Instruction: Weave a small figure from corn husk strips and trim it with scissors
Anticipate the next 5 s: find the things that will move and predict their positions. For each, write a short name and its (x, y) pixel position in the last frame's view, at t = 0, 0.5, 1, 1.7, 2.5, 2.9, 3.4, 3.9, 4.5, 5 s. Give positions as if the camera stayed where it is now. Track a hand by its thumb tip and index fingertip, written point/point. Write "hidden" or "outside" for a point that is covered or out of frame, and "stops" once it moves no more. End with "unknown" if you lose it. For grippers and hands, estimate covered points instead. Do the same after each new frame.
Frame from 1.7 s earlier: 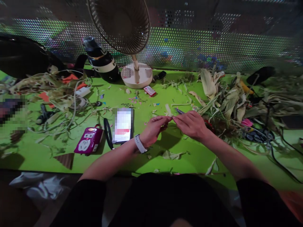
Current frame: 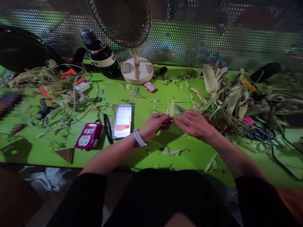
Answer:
right hand: (179, 121)/(174, 122) (178, 119)/(173, 120) (176, 117)/(174, 116) (177, 118)/(174, 118) (177, 117)/(173, 117) (176, 119)/(172, 119) (177, 120)/(172, 121) (177, 121)/(170, 120) (178, 119)/(173, 118) (176, 119)/(174, 118)

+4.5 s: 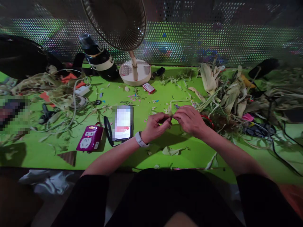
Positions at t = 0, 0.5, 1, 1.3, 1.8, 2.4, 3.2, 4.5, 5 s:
small corn husk figure: (170, 113) (170, 114) (172, 114) (173, 114) (171, 113) (172, 113) (172, 113) (170, 128) (172, 129)
left hand: (173, 121)/(172, 123) (172, 122)/(172, 126) (175, 124)/(173, 126) (174, 122)/(173, 124) (173, 118)/(171, 119) (175, 118)/(174, 119) (174, 118)/(173, 119) (173, 132)/(171, 135) (171, 133)/(170, 136)
right hand: (176, 118)/(172, 118) (175, 119)/(172, 117) (173, 118)/(175, 116) (173, 115)/(175, 116) (174, 116)/(173, 116) (176, 117)/(173, 117) (174, 117)/(175, 114) (177, 135)/(171, 135) (178, 135)/(172, 136)

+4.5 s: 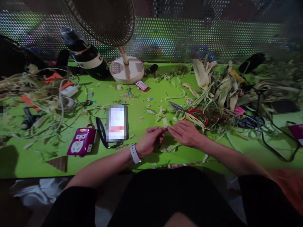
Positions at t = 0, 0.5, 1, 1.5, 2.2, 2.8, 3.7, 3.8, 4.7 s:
right hand: (173, 132)/(167, 132) (174, 132)/(168, 134) (173, 130)/(168, 131) (171, 129)/(170, 128) (171, 128)/(169, 125) (172, 129)/(169, 128) stops

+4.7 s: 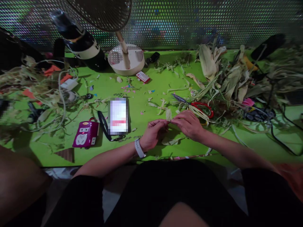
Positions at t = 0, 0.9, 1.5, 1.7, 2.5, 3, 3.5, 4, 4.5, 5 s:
small corn husk figure: (169, 118) (165, 111) (165, 111) (164, 111) (166, 114) stops
left hand: (168, 122)/(168, 125) (164, 114)/(164, 116) (165, 114)/(165, 115) (164, 113)/(165, 116) (164, 116)/(165, 118) (164, 117)/(164, 119) (167, 119)/(167, 119) (163, 117)/(165, 118) (166, 117)/(166, 119) (167, 115)/(166, 117)
right hand: (176, 122)/(170, 122) (170, 115)/(167, 116) (169, 115)/(168, 113) (170, 117)/(167, 114) (170, 118)/(165, 117) (171, 118)/(165, 118) (168, 119)/(167, 117) (169, 118)/(168, 118) (168, 117)/(168, 117) (169, 115)/(168, 114)

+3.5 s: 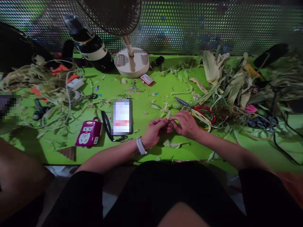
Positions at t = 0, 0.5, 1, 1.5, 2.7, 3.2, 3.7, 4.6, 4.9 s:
right hand: (171, 122)/(170, 120) (172, 121)/(170, 121) (171, 120)/(171, 120) (172, 118)/(171, 117) (172, 120)/(171, 119) (173, 119)/(169, 119) (171, 121)/(169, 121) (173, 117)/(175, 117) (174, 114)/(175, 116)

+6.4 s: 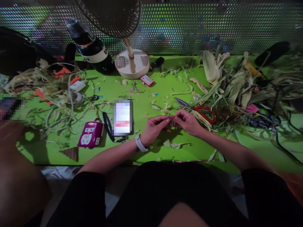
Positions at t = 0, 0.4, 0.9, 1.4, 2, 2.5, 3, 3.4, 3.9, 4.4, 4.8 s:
small corn husk figure: (172, 119) (170, 118) (170, 119) (169, 118) (169, 120) (170, 119) (170, 118) (170, 117) (171, 116) (168, 114) (166, 112)
left hand: (171, 121)/(171, 118) (170, 118)/(169, 120) (170, 119)/(169, 121) (170, 119)/(169, 121) (169, 120)/(169, 121) (170, 119)/(170, 121) (170, 120)/(171, 122) (170, 117)/(169, 119) (171, 120)/(171, 116) (169, 114)/(168, 113) (168, 111)/(166, 111)
right hand: (172, 118)/(175, 121) (173, 120)/(170, 120) (173, 122)/(169, 121) (172, 121)/(170, 119) (173, 121)/(171, 120) (172, 121)/(171, 120) (171, 120)/(171, 119) (172, 118)/(173, 119) (172, 120)/(172, 120) (187, 115)/(191, 117) (194, 113)/(195, 106)

